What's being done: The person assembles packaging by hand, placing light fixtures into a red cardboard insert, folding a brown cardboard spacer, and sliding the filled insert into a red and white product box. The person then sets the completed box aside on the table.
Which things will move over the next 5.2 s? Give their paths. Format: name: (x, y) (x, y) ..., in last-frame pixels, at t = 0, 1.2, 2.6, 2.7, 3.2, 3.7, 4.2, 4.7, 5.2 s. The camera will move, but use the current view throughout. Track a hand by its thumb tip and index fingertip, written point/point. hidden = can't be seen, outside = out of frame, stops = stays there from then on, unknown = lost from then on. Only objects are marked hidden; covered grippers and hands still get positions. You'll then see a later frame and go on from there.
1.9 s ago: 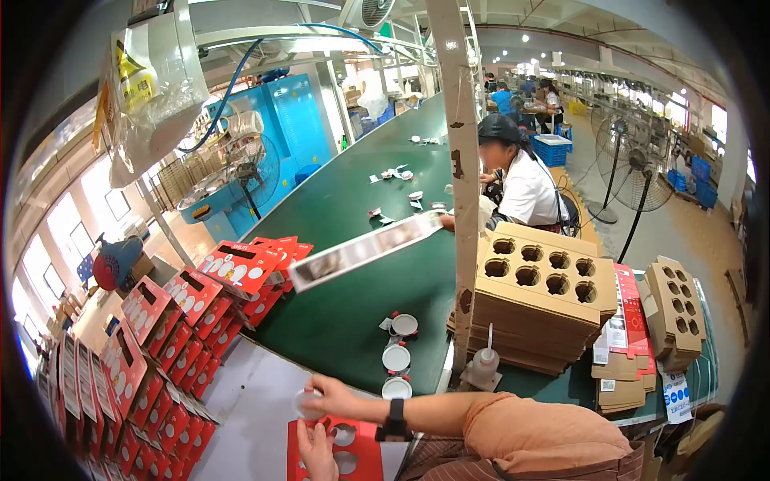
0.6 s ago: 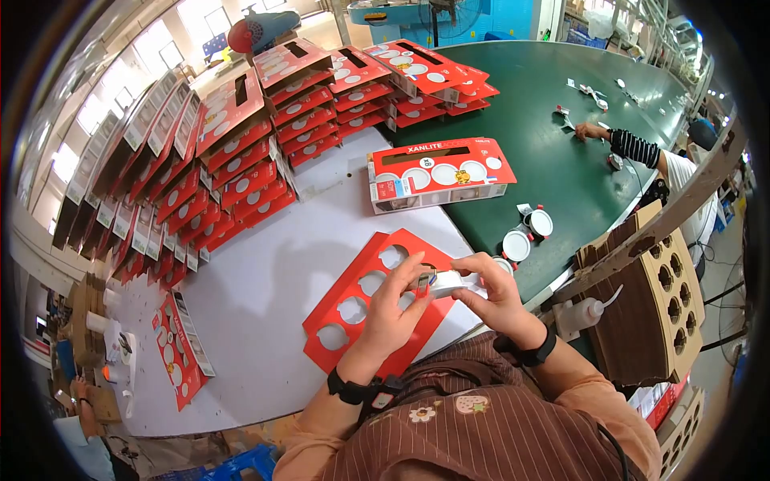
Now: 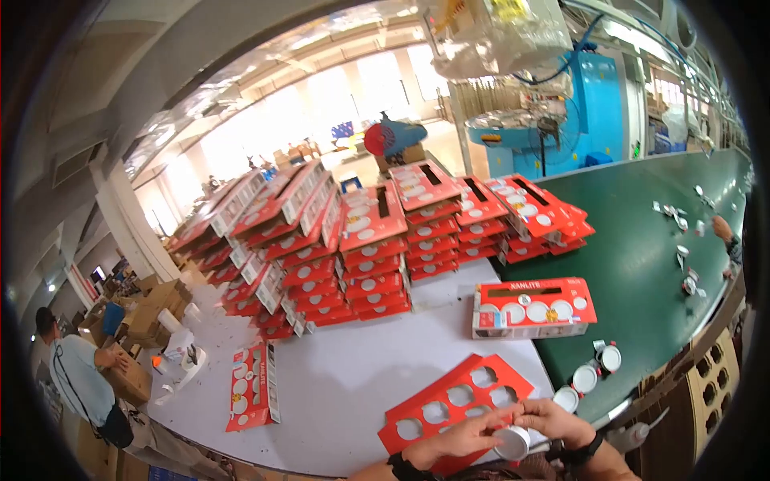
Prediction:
red cardboard insert with holes: (455, 411) (455, 411) (478, 407) (479, 405) (474, 402) (465, 409) (435, 409) (463, 399) (482, 394)
round white light fixture: (511, 443) (502, 429) (502, 385) (502, 388) (497, 400) (501, 401) (481, 392) stops
round white light fixture: (564, 400) (564, 400) (564, 400) (564, 400) (564, 400) (564, 400) (557, 414) (539, 406) (511, 432)
left hand: (502, 440)/(517, 407) (496, 433)/(498, 416) (486, 398)/(486, 398) (485, 396)/(483, 396) (483, 404)/(473, 405) (485, 399)/(477, 403) (461, 393)/(453, 389) (485, 414)/(487, 397) (493, 428)/(501, 413)
right hand: (515, 421)/(513, 421) (510, 429)/(509, 415) (513, 382)/(514, 378) (512, 387)/(514, 383) (512, 399)/(522, 380) (522, 398)/(530, 395) (562, 408)/(576, 397) (531, 414)/(541, 396) (520, 416)/(518, 417)

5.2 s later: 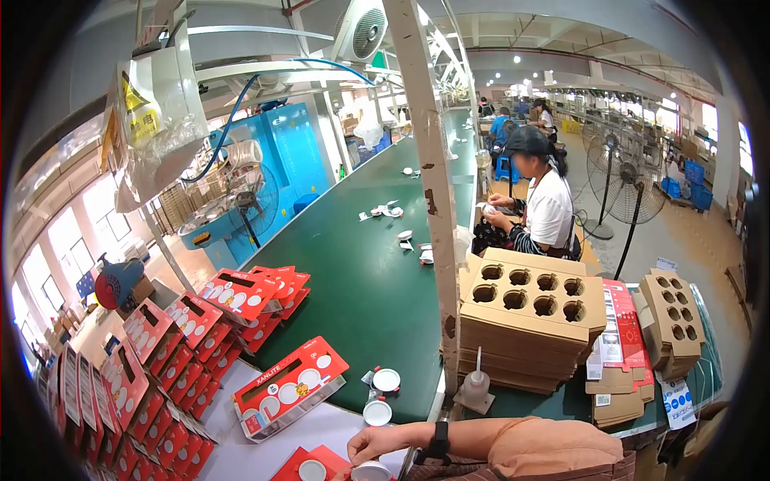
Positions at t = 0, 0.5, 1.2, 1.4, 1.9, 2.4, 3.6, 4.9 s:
red cardboard insert with holes: (307, 474) (307, 474) outside outside outside outside outside outside
round white light fixture: (371, 473) (348, 465) (353, 469) (345, 478) (345, 473) (360, 477) (356, 477) hidden
round white light fixture: (378, 412) (378, 412) (378, 412) (378, 412) (378, 412) (378, 412) (378, 412) (352, 467)
left hand: (360, 479)/(352, 466) (345, 477)/(309, 450) outside outside outside outside outside (344, 480)/(331, 462)
right hand: (353, 463)/(355, 465) (355, 445)/(344, 445) (355, 466)/(354, 460) (347, 476)/(352, 470) (348, 467)/(349, 457) (360, 467)/(363, 459) (358, 471)/(358, 458) (350, 467)/(341, 455)

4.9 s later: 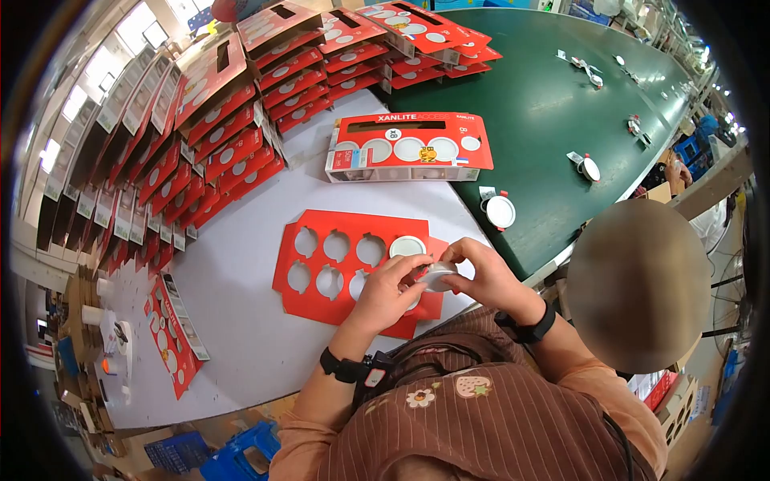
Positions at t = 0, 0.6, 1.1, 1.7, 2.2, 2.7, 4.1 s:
red cardboard insert with holes: (355, 268) (355, 268) (370, 264) (389, 273) (383, 275) (386, 279) (369, 278)
round white light fixture: (408, 250) (408, 250) (408, 250) (406, 235) (425, 221) (442, 229) (413, 233)
round white light fixture: hidden (401, 298) (401, 298) (426, 281) (447, 267) hidden (437, 266)
round white light fixture: (439, 277) (426, 277) (428, 270) (405, 263) (419, 246) (410, 255) (380, 250)
left hand: (424, 290)/(429, 258) (395, 276)/(389, 249) (351, 260)/(343, 262) (345, 290)/(349, 272) (372, 265)/(374, 265) (386, 269)/(386, 265) (364, 264)/(356, 272)
right hand: (446, 279)/(451, 259) (440, 279)/(438, 256) (440, 270)/(441, 262) (418, 261)/(421, 256) (431, 244)/(433, 231) (420, 253)/(424, 239) (489, 217)/(508, 209)

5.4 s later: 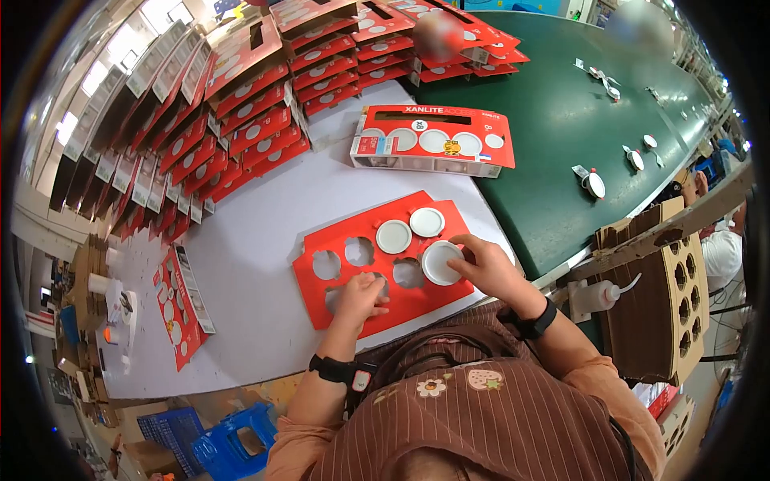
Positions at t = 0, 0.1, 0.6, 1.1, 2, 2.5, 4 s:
red cardboard insert with holes: (380, 263) (381, 264) (406, 269) (402, 259) (405, 260) (401, 263) (401, 249)
round white light fixture: (443, 262) (431, 267) (425, 273) (432, 283) (435, 273) (429, 273) (443, 276)
round white light fixture: (594, 184) (594, 184) (594, 184) (594, 184) (594, 184) (594, 184) (506, 183)
left hand: (385, 278)/(376, 271) (385, 281)/(384, 283) (395, 296)/(397, 286) (394, 279)/(396, 276) (416, 283)/(409, 281) (414, 280)/(405, 282) (407, 242)/(399, 214)
right hand: (450, 263)/(452, 246) (440, 266)/(443, 250) (424, 275)/(425, 268) (430, 274)/(431, 269) (433, 303)/(436, 284) (440, 308)/(438, 277) (518, 176)/(521, 167)

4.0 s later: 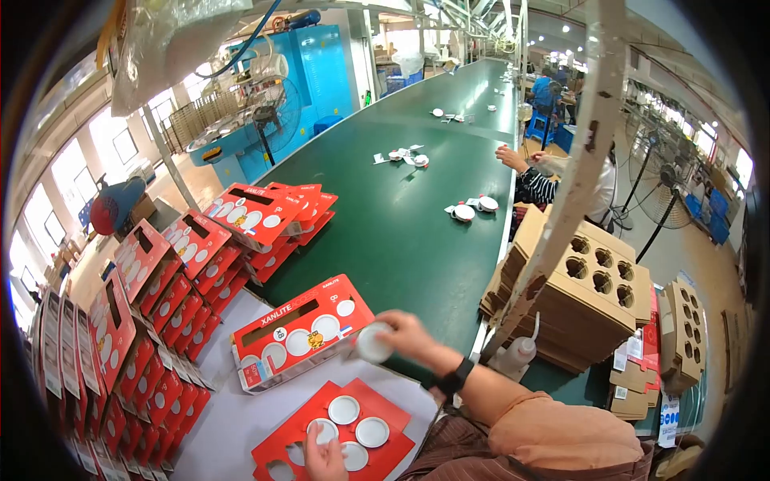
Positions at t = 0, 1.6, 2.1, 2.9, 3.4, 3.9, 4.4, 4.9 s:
red cardboard insert with holes: (331, 450) (341, 451) (347, 456) (355, 463) (349, 462) stops
round white light fixture: (374, 343) (360, 453) (360, 450) (360, 444) (333, 459) (340, 449) stops
left hand: (332, 442)/(310, 425) (347, 454)/(329, 437) unknown
right hand: (379, 333)/(377, 322) (365, 447)/(356, 438) unknown

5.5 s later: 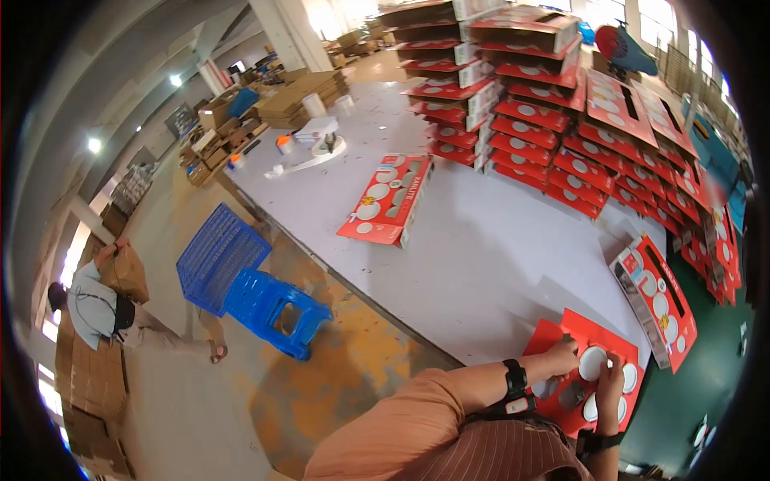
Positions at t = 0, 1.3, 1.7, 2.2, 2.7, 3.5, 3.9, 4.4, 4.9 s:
red cardboard insert with holes: (582, 379) (571, 341) (559, 324) (560, 323) (560, 323) (560, 323) (559, 326) (561, 332) (560, 334)
round white light fixture: (592, 363) (576, 308) stops
round white light fixture: hidden hidden hidden (709, 408) (716, 380) (598, 381) (585, 361) (566, 344) (565, 346)
left hand: (577, 361)/(574, 358) (563, 318)/(557, 323) (547, 297)/(544, 290) unknown
right hand: (605, 363)/(609, 353) (637, 384)/(640, 376) (685, 406)/(684, 411) unknown

